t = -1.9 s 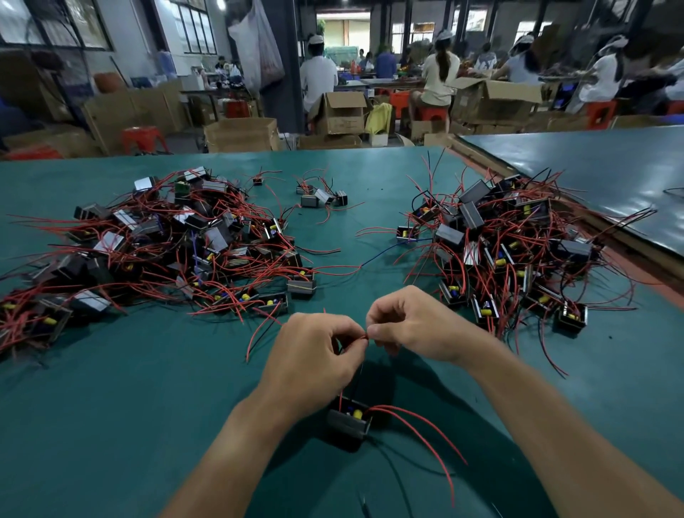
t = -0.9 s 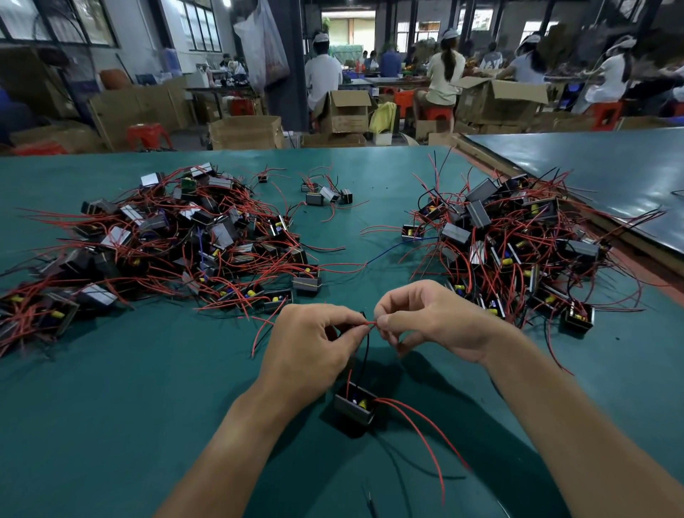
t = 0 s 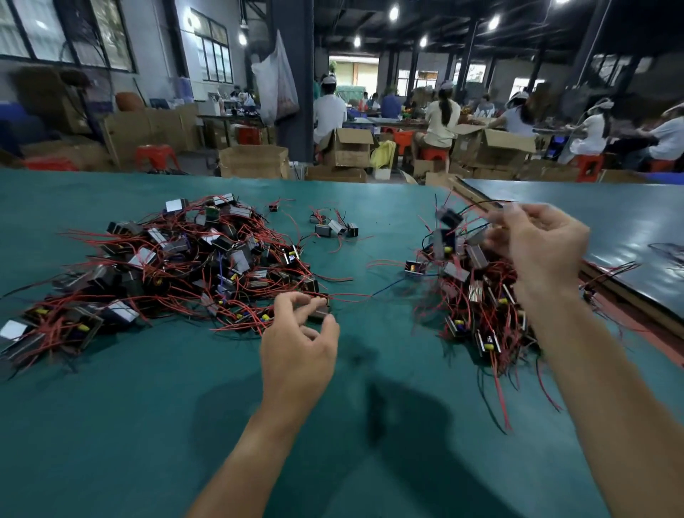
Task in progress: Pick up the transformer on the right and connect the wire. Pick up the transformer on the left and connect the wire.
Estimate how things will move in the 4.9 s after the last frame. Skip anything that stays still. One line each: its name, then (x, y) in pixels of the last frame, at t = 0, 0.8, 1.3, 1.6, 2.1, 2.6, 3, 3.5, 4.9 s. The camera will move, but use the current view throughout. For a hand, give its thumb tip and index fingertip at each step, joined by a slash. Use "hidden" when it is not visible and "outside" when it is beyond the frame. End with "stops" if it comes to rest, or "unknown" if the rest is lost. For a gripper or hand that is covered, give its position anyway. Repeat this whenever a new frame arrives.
small black transformer with red wires: (317, 313) hidden hidden (326, 316) (381, 357) (401, 365) (414, 375) (401, 375) (394, 357)
small black transformer with red wires: hidden hidden hidden (301, 308) (329, 325) (361, 344) (388, 361) (330, 338) (338, 366)
silver-sided transformer with red wires: hidden hidden hidden hidden (355, 342) (384, 329) (403, 330) (392, 327) (333, 322)
left hand: (329, 315)/(315, 302) (355, 357)/(353, 356) (348, 348)/(339, 334) (340, 345)/(321, 329) (345, 330)/(332, 318) (336, 316)/(320, 296) (343, 350)/(347, 323) (327, 322)/(318, 322) (335, 336)/(347, 338)
right hand: (501, 211)/(500, 209) (298, 308)/(304, 292) (288, 313)/(288, 289) (325, 286)/(324, 277) (354, 323)/(345, 304) (375, 316)/(369, 293) (390, 308)/(373, 305) (385, 305)/(378, 298) (392, 308)/(402, 282)

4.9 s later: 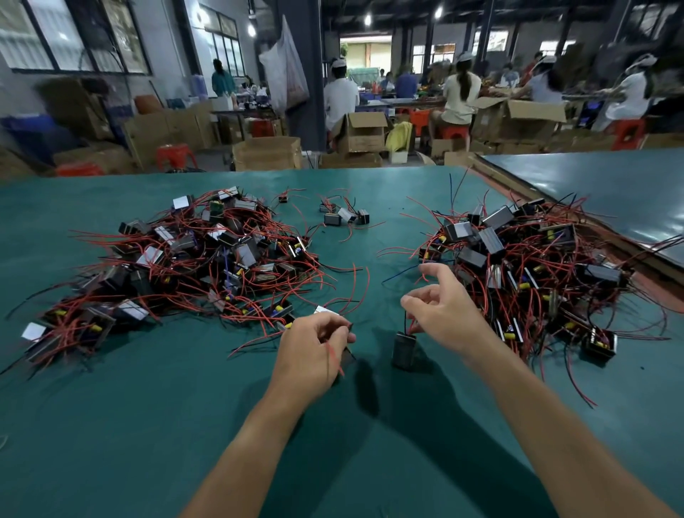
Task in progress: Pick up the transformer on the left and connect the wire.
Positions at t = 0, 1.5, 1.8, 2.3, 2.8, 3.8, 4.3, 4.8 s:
small black transformer with red wires: (404, 350) (391, 350) (384, 352) (387, 358) (420, 396) (420, 396) (412, 362) (412, 372)
small black transformer with red wires: (344, 361) (337, 369) (337, 366) (334, 360) (344, 372) (357, 366) (351, 371) (345, 376)
left hand: (341, 330)/(353, 332) (340, 352)/(345, 322) (345, 341)/(344, 314) (329, 319)/(336, 303) (343, 335)/(355, 317) (374, 338)/(381, 309) (365, 340)/(367, 344) (359, 348)/(368, 341)
right hand: (400, 298)/(412, 270) (401, 295)/(399, 293) (403, 292)/(396, 304) (412, 300)/(398, 312) (358, 351)/(367, 341) (424, 369)/(416, 362) (429, 345)/(418, 359) (399, 369)/(397, 368)

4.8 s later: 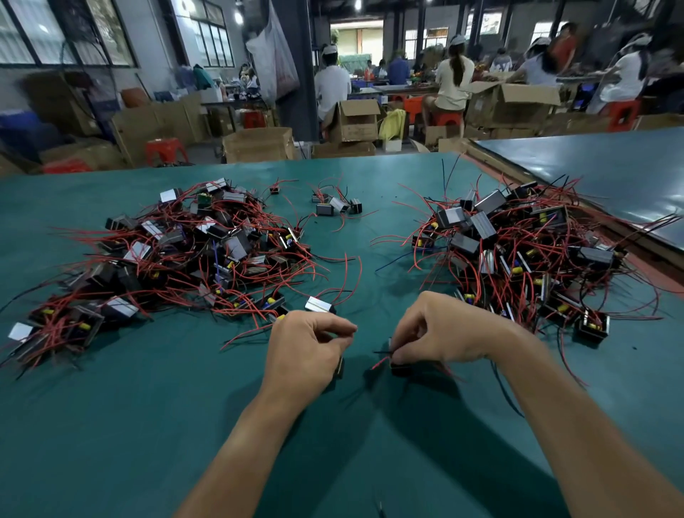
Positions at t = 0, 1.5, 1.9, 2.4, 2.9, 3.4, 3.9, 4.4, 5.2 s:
small black transformer with red wires: (404, 361) (396, 389) (400, 378) (402, 378) (392, 379) (384, 374) (384, 372) (386, 378) (390, 383)
small black transformer with red wires: (337, 367) (341, 373) (343, 374) (340, 374) (341, 368) (340, 361) (342, 363) (347, 382) (346, 384)
left hand: (350, 338)/(358, 332) (355, 352)/(358, 325) (361, 357)/(359, 325) (361, 348)/(361, 337) (360, 343)/(354, 330) (355, 329)/(352, 324) (359, 338)/(351, 318) (362, 339)/(358, 333) (362, 339)/(362, 345)
right hand: (391, 359)/(388, 357) (364, 330)/(366, 335) (368, 327)/(372, 332) (363, 329)/(376, 340) (357, 327)/(364, 337) (363, 319)/(365, 323) (362, 324)/(366, 331) (363, 327)/(361, 329) (363, 330)/(371, 337)

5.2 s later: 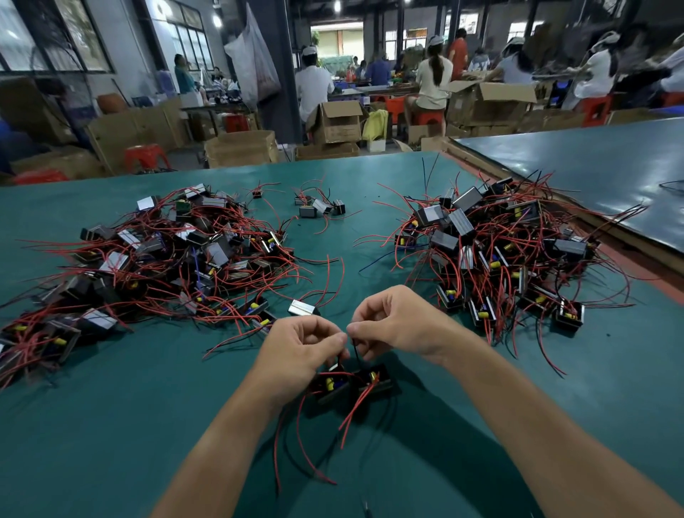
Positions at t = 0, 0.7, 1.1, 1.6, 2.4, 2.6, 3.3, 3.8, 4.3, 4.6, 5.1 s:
small black transformer with red wires: (374, 381) (372, 380) (372, 380) (371, 380) (367, 420) (360, 406) (360, 425) (361, 414) (352, 403) (352, 404) (345, 405)
small black transformer with red wires: (330, 386) (332, 391) (330, 392) (331, 390) (324, 409) (324, 403) (318, 413) (319, 388) (310, 402) stops
left hand: (345, 339)/(346, 345) (345, 339)/(351, 342) (348, 345)/(355, 341) (353, 349)/(359, 348) (355, 367)/(362, 371) (354, 360)/(360, 361) (353, 373)/(360, 377) (350, 353)/(353, 356) (352, 361)/(342, 363) (351, 362)/(351, 364) (354, 357)/(356, 368)
right hand: (346, 331)/(354, 336) (347, 327)/(350, 331) (344, 331)/(340, 331) (348, 331)/(350, 337) (359, 349)/(347, 339) (353, 335)/(352, 337) (346, 348)/(352, 349) (343, 338)/(351, 343) (345, 339)/(342, 343) (345, 341)/(334, 343) (356, 349)/(367, 361)

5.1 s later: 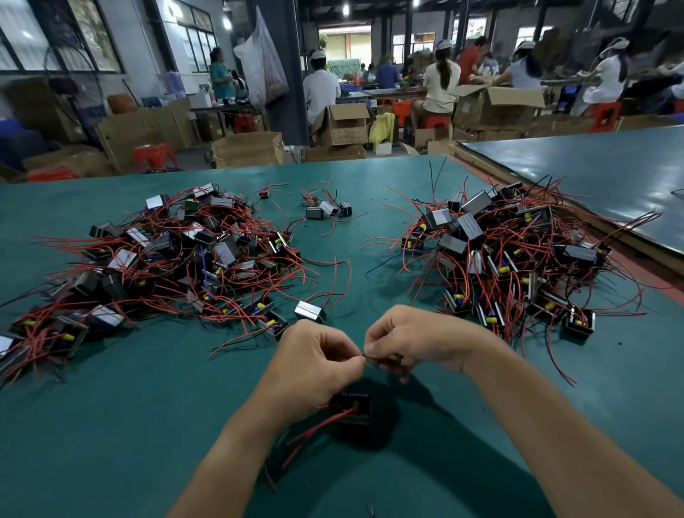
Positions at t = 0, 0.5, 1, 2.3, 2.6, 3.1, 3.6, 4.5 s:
small black transformer with red wires: (351, 409) (364, 410) (368, 389) (376, 377) (375, 375) (380, 377) (380, 378) (379, 386)
small black transformer with red wires: (314, 401) (314, 398) (313, 386) (323, 386) (322, 385) (325, 384) (332, 384) (338, 402)
left hand: (360, 361)/(362, 371) (366, 361)/(360, 363) (338, 327)/(342, 347) (329, 347)/(331, 343) (344, 333)/(343, 341) (343, 340)/(341, 340) (345, 341)/(347, 339) (360, 369)/(332, 345)
right hand: (363, 353)/(374, 365) (357, 341)/(358, 347) (335, 372)/(343, 375) (342, 339)/(346, 344) (339, 343)/(350, 352) (342, 341)/(353, 346) (341, 350)/(355, 353) (349, 362)/(342, 352)

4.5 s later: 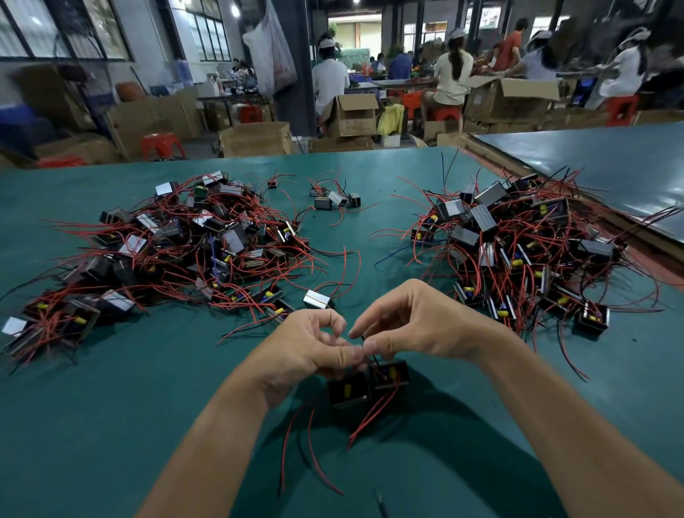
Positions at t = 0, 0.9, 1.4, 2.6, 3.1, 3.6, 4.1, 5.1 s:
small black transformer with red wires: (347, 389) (350, 386) (351, 385) (350, 371) (352, 369) (350, 370) (344, 371) (346, 363)
left hand: (370, 357)/(342, 333) (371, 349)/(336, 334) (365, 340)/(337, 328) (373, 335)/(371, 336) (368, 333)/(368, 339) (365, 332)/(365, 339) (362, 334)/(364, 338) (360, 328)/(360, 335)
right hand: (359, 350)/(352, 340) (360, 343)/(367, 347) (357, 334)/(357, 334) (357, 312)/(374, 327) (365, 315)/(360, 316) (366, 324)/(374, 337) (366, 331)/(364, 327) (364, 322)/(376, 333)

